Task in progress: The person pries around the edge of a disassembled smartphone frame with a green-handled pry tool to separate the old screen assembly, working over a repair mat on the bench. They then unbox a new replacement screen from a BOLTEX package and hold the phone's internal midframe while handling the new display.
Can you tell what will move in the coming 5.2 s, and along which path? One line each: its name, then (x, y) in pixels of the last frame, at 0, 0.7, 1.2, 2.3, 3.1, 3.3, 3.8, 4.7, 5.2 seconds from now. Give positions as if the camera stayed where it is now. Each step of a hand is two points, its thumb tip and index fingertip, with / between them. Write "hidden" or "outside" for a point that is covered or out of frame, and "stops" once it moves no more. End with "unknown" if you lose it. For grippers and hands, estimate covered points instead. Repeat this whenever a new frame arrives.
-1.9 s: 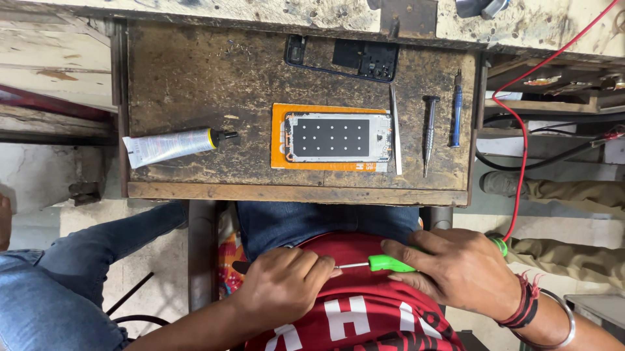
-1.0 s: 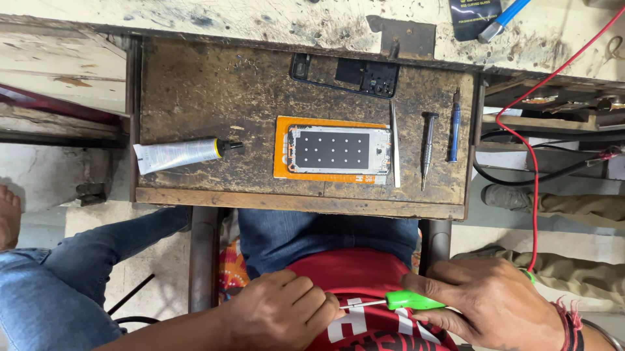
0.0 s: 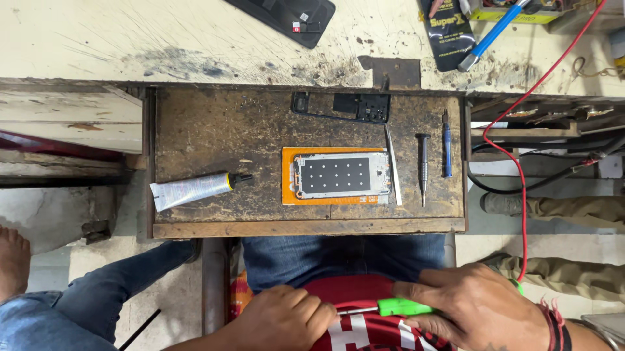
green-handled pry tool with red cord: (404, 307) (440, 223) (440, 209) (445, 192) (441, 187) (438, 185) (434, 182) (426, 181) (421, 180)
silver phone frame with dotted black panel: (342, 175) (342, 175) (342, 175) (339, 192) stops
left hand: (323, 322)/(316, 314) (175, 93)/(177, 96) (142, 45)/(116, 13) (331, 226)/(349, 204) stops
right hand: (415, 323)/(396, 292) (436, 238)/(436, 210) (435, 220)/(435, 192) (439, 203)/(426, 179) (433, 199)/(421, 176) (431, 199)/(417, 175) (426, 197)/(414, 173) (418, 196)/(403, 170) (414, 196)/(400, 169)

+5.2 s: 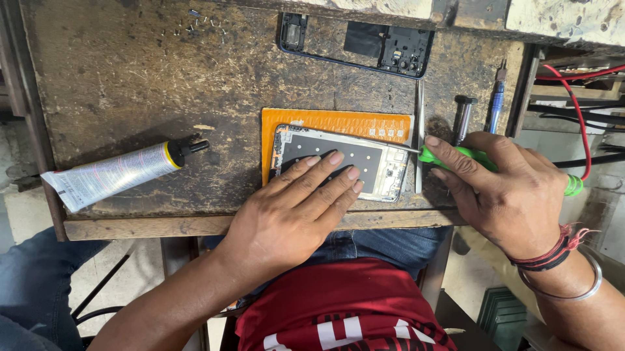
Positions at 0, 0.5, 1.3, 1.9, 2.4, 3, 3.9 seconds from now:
green-handled pry tool with red cord: (455, 158) (448, 154) (438, 153) (431, 151) (427, 149) (419, 149) (414, 231)
left hand: (335, 213)/(351, 186) (334, 212)/(351, 185) (335, 212)/(352, 183) (334, 214)/(353, 183) (336, 213)/(353, 183) (334, 212)/(352, 182) (329, 241)/(319, 231)
right hand: (438, 175)/(430, 141) (432, 172)/(421, 139) (421, 170)/(414, 138) (413, 167)/(405, 136) (410, 167)/(400, 136) (400, 165)/(391, 134) (406, 248)/(389, 224)

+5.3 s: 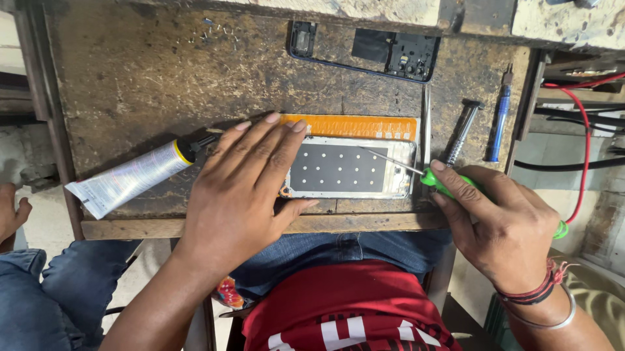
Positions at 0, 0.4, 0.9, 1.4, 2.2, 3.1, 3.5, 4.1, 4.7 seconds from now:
green-handled pry tool with red cord: (452, 185) (459, 178) (451, 172) (443, 170) (428, 170) (460, 177) (462, 177) (437, 173) (419, 171)
right hand: (438, 197)/(437, 165) (446, 190)/(444, 157) (439, 185)/(433, 152) (431, 182)/(422, 149) (415, 182)/(404, 150) (449, 187)/(441, 149) (452, 187)/(442, 148) (426, 187)/(414, 149) (407, 186)/(396, 151)

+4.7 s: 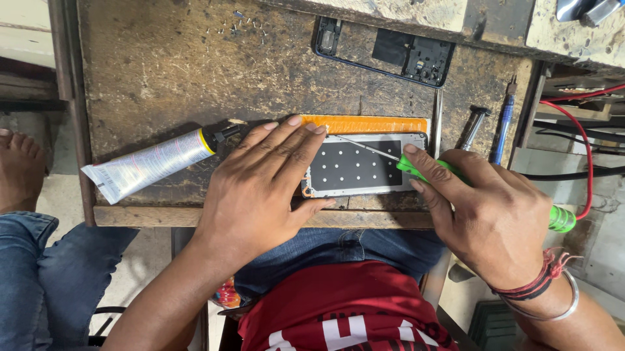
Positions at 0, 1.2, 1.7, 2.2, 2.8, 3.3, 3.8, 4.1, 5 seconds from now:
green-handled pry tool with red cord: (430, 172) (435, 196) (413, 196) (412, 195) (412, 194) (413, 194) (413, 194) (413, 194) (424, 192)
left hand: (326, 204)/(316, 128) (326, 202)/(312, 128) (336, 208)/(315, 139) stops
right hand: (417, 186)/(409, 151) (423, 203)/(425, 170) (406, 205)/(402, 172) (405, 205)/(403, 173) (404, 204)/(402, 170) (406, 204)/(404, 170) (405, 202)/(403, 169) (406, 203)/(404, 169) (414, 195)/(415, 165)

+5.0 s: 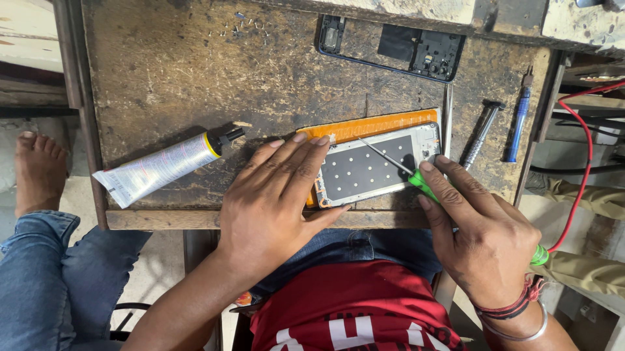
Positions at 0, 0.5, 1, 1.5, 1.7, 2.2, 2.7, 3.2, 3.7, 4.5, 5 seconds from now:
green-handled pry tool with red cord: (434, 191) (463, 186) (467, 191) (502, 204) (501, 213) (500, 208) (491, 229) (484, 230) (505, 208) (502, 194) (498, 193)
left hand: (342, 208)/(320, 142) (344, 206)/(321, 141) (342, 207)/(321, 142) (339, 209)/(321, 142) (338, 209)/(320, 141) (336, 208)/(318, 142) (340, 209)/(317, 140) (340, 209)/(319, 141) (340, 207)/(322, 130) stops
right hand: (423, 194)/(424, 164) (451, 188)/(460, 159) (458, 194)/(467, 165) (491, 205)/(501, 176) (489, 215)/(499, 188) (489, 213)/(497, 186) (477, 233)/(484, 205) (470, 236)/(473, 208) (498, 219)/(479, 195) (514, 206)/(478, 183) (502, 211)/(472, 181)

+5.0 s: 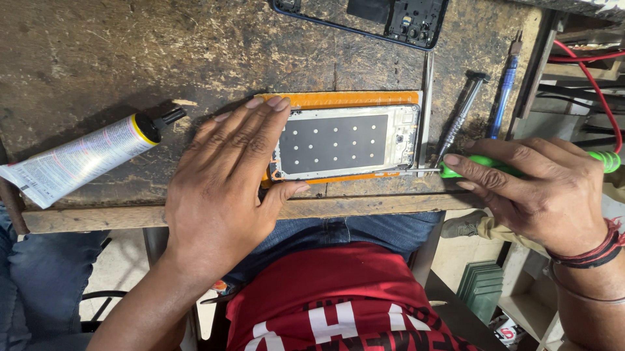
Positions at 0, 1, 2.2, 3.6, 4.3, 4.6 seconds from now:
green-handled pry tool with red cord: (475, 169) (466, 166) (456, 166) (433, 165) (420, 166) (413, 165)
right hand: (479, 187)/(449, 157) (459, 187)/(439, 156) (454, 191)/(428, 159) (427, 196)/(404, 161) (415, 192)/(387, 162) (406, 191)/(378, 163)

